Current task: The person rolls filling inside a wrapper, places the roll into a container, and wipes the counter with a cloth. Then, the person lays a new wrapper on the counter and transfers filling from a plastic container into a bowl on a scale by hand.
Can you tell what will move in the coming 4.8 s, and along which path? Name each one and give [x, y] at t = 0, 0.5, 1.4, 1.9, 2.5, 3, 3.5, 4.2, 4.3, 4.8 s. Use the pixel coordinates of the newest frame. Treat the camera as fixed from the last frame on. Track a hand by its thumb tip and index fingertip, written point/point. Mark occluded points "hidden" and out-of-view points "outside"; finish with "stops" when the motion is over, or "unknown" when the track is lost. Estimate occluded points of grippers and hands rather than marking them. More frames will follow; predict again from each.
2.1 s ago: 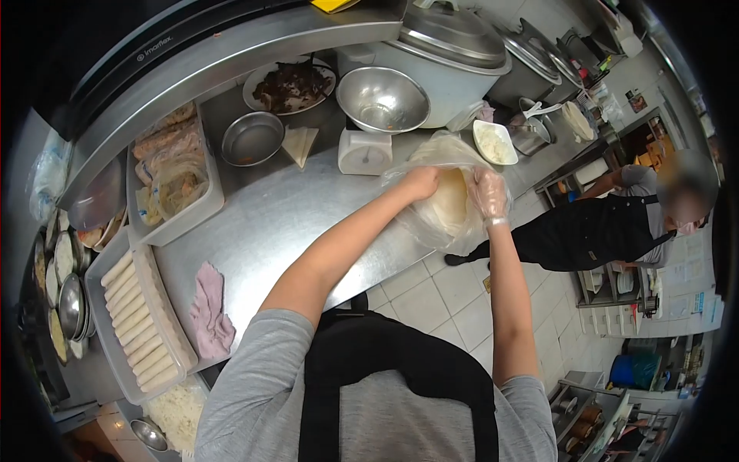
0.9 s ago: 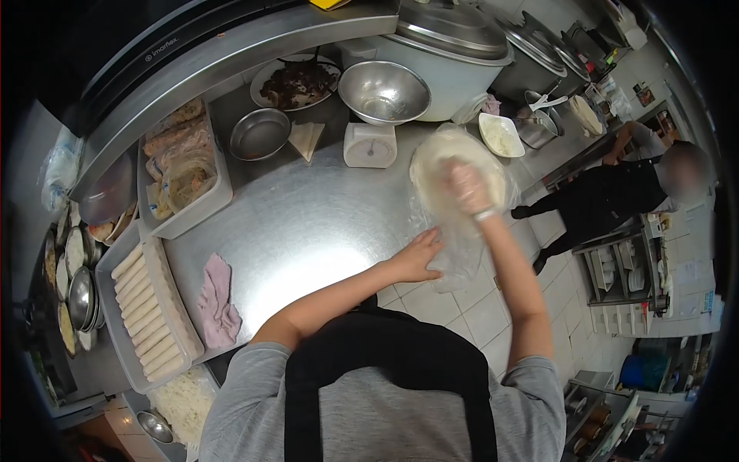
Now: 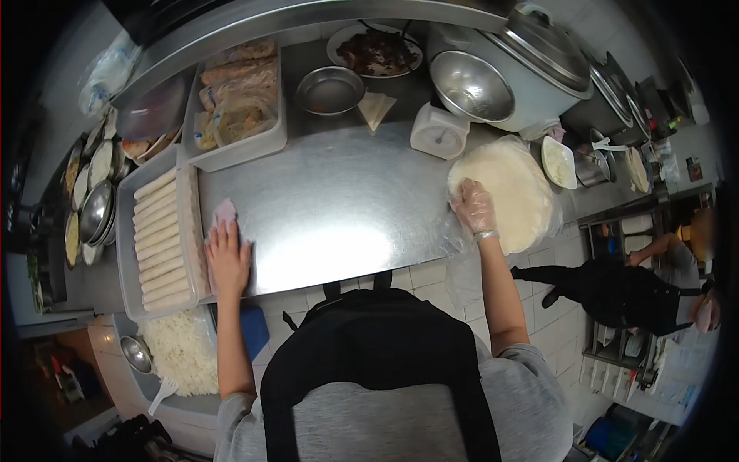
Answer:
single thin round wrapper: hidden hidden [502, 190] [500, 192] [551, 182] [339, 186] [341, 185] [354, 202] [369, 183] [321, 209]
left hand: [248, 239]/[233, 217] [323, 206]/[319, 184] [462, 200]/[466, 198] [464, 199]/[464, 189] [448, 200]/[446, 185] [277, 165]/[337, 151] [274, 198]/[279, 193] [349, 155]/[355, 111] [349, 129]/[350, 105] [261, 207]/[260, 204]
right hand: [453, 194]/[463, 188] [479, 195]/[477, 193] [467, 213]/[477, 204] [474, 202]/[476, 199] [577, 172]/[574, 157] [421, 205]/[403, 208] [388, 156]/[386, 142] [375, 157]/[355, 144] [388, 123]/[366, 109] [375, 173]/[370, 170]

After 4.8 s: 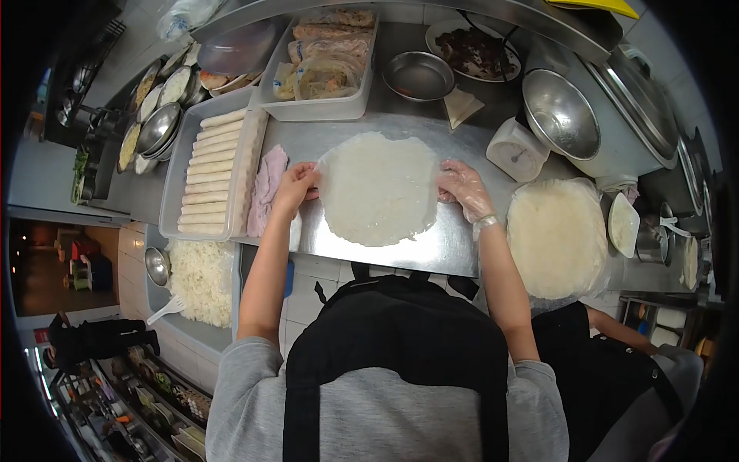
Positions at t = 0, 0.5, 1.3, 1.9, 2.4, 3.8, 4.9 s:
single thin round wrapper: [379, 189] [400, 181] [399, 181] [396, 181] [355, 114] [401, 184] [388, 176]
left hand: [321, 169]/[320, 165] [335, 169]/[334, 164] [333, 167]/[334, 165] [352, 165]/[353, 161] [273, 153]/[313, 147] [408, 134]/[428, 99] [309, 153]/[309, 138]
right hand: [442, 171]/[439, 167] [456, 168]/[459, 156] [431, 225]/[435, 216] [419, 187]/[418, 165] [376, 47]/[374, 49] [441, 129]/[432, 119] [427, 121]/[430, 112]

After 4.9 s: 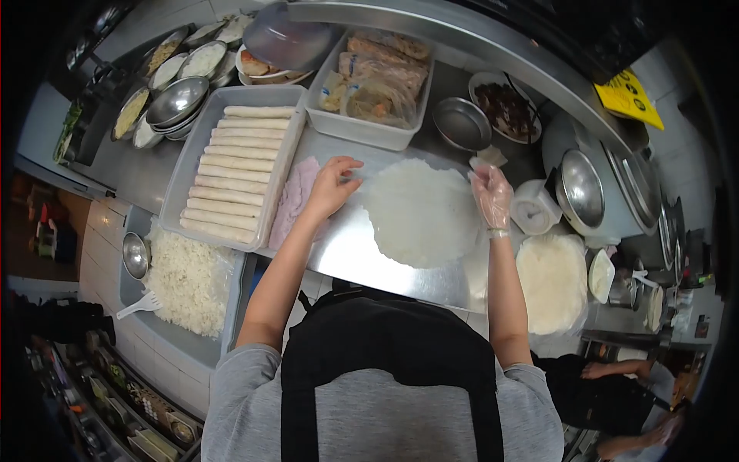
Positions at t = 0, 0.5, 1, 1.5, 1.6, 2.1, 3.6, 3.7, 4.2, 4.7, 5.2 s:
nearly empty clear filling bag: [379, 103] [379, 97] [379, 88] [386, 81] [389, 78] [359, 81] [345, 102] [348, 101] [351, 100] [373, 107] [372, 109]
handful of orange filling: hidden hidden hidden [389, 118] [389, 118] [389, 118] [389, 118] [390, 116] [390, 96] [515, 150] [413, 168]
left hand: [358, 176]/[361, 160] [370, 83]/[356, 67] [381, 58]/[377, 48] [367, 55]/[359, 34] [372, 70]/[380, 56] [329, 46]/[364, 36] [362, 95]/[356, 94] [363, 97]/[360, 99] [342, 88]/[344, 80] [370, 104]/[370, 93] [339, 203]/[337, 189]
right hand: [474, 173]/[477, 165] [384, 83]/[387, 61] [402, 66]/[403, 70] [410, 48]/[408, 57] [404, 48]/[405, 53] [382, 113]/[375, 103] [389, 100]/[392, 92] [385, 113]/[383, 103] [387, 100]/[386, 93] [505, 151]/[506, 133] [406, 164]/[408, 158]

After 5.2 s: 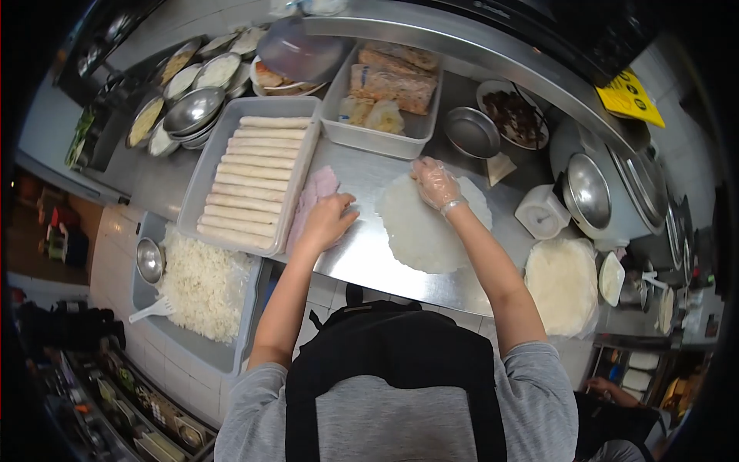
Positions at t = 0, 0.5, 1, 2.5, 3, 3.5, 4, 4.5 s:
handful of orange filling: [425, 176] [528, 173] [579, 192] [580, 196] hidden hidden hidden hidden
bag of brownish filling: [398, 58] [398, 58] [398, 58] [398, 58] hidden hidden hidden [419, 69]
left hand: [355, 210]/[353, 197] [321, 211]/[312, 198] [331, 228]/[333, 206] [344, 212]/[327, 186] stops
right hand: [419, 172]/[420, 167] [525, 172]/[527, 157] [579, 190]/[577, 181] [425, 82]/[426, 77] [386, 78]/[398, 52] [416, 57]/[423, 53] [414, 57]/[420, 52] [431, 59]/[438, 52]

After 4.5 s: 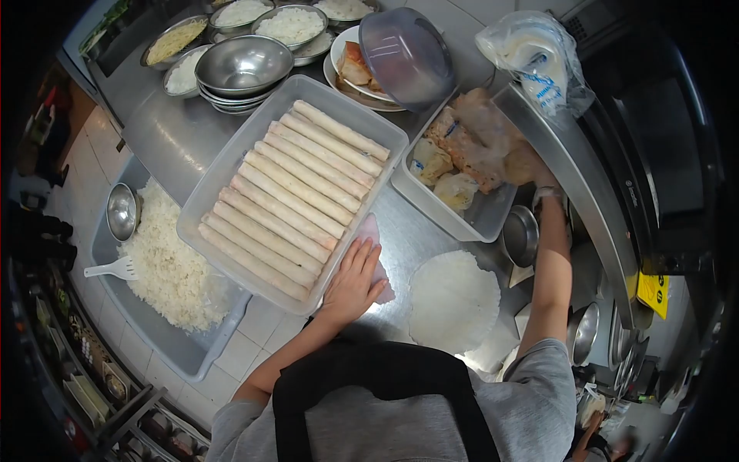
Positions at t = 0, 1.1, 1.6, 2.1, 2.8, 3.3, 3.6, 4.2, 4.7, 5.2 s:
bag of filling with blue print: [464, 150] [464, 150] [464, 150] [464, 150] [464, 150] [464, 150] [464, 150] [469, 142] [469, 142] [515, 183]
bag of brownish filling: [508, 150] [445, 176] [443, 178] [447, 175] [459, 170] [458, 174] [458, 174] [458, 174] [458, 174] [457, 186]
right hand: [525, 149]/[533, 144] [460, 173]/[468, 166] [451, 166]/[456, 156] [457, 203]/[473, 157] [478, 170]/[478, 160] [484, 138]/[496, 135] [479, 130]/[492, 126] [472, 145]/[484, 133] [475, 145]/[487, 126] [547, 165]/[558, 156]

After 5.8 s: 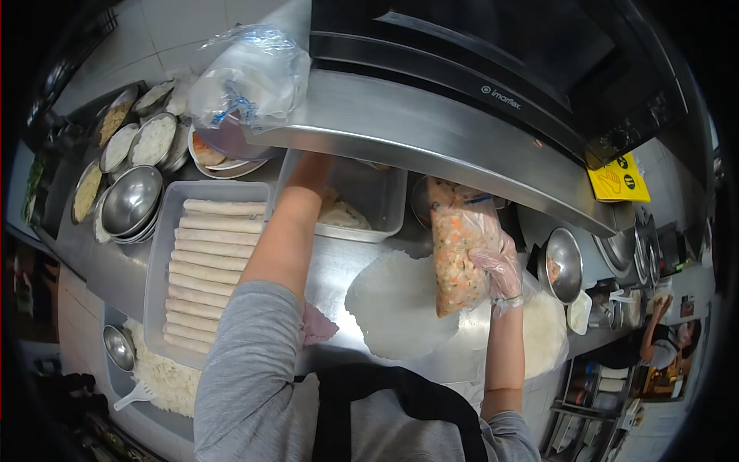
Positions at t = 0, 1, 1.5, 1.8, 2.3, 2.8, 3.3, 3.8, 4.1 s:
pink cloth: [318, 325] [296, 310] [294, 308] stops
bag of filling with blue print: [464, 248] [351, 201] [343, 196] [355, 193] [339, 180] [344, 187] [351, 200] [344, 189] [350, 182]
left hand: [337, 124]/[340, 112] [306, 317]/[299, 299] [308, 329]/[304, 313] [306, 328]/[304, 312] [305, 331]/[304, 315] [329, 326]/[322, 305] [334, 188]/[333, 180] [365, 180]/[358, 180] [376, 176]/[354, 174]
right hand: [471, 248]/[472, 220] [361, 182]/[362, 173] [309, 175]/[306, 172] [333, 149]/[338, 142] [311, 206]/[315, 204] [353, 171]/[358, 161] [351, 146]/[348, 147] [352, 154]/[351, 152] [365, 147]/[361, 151]

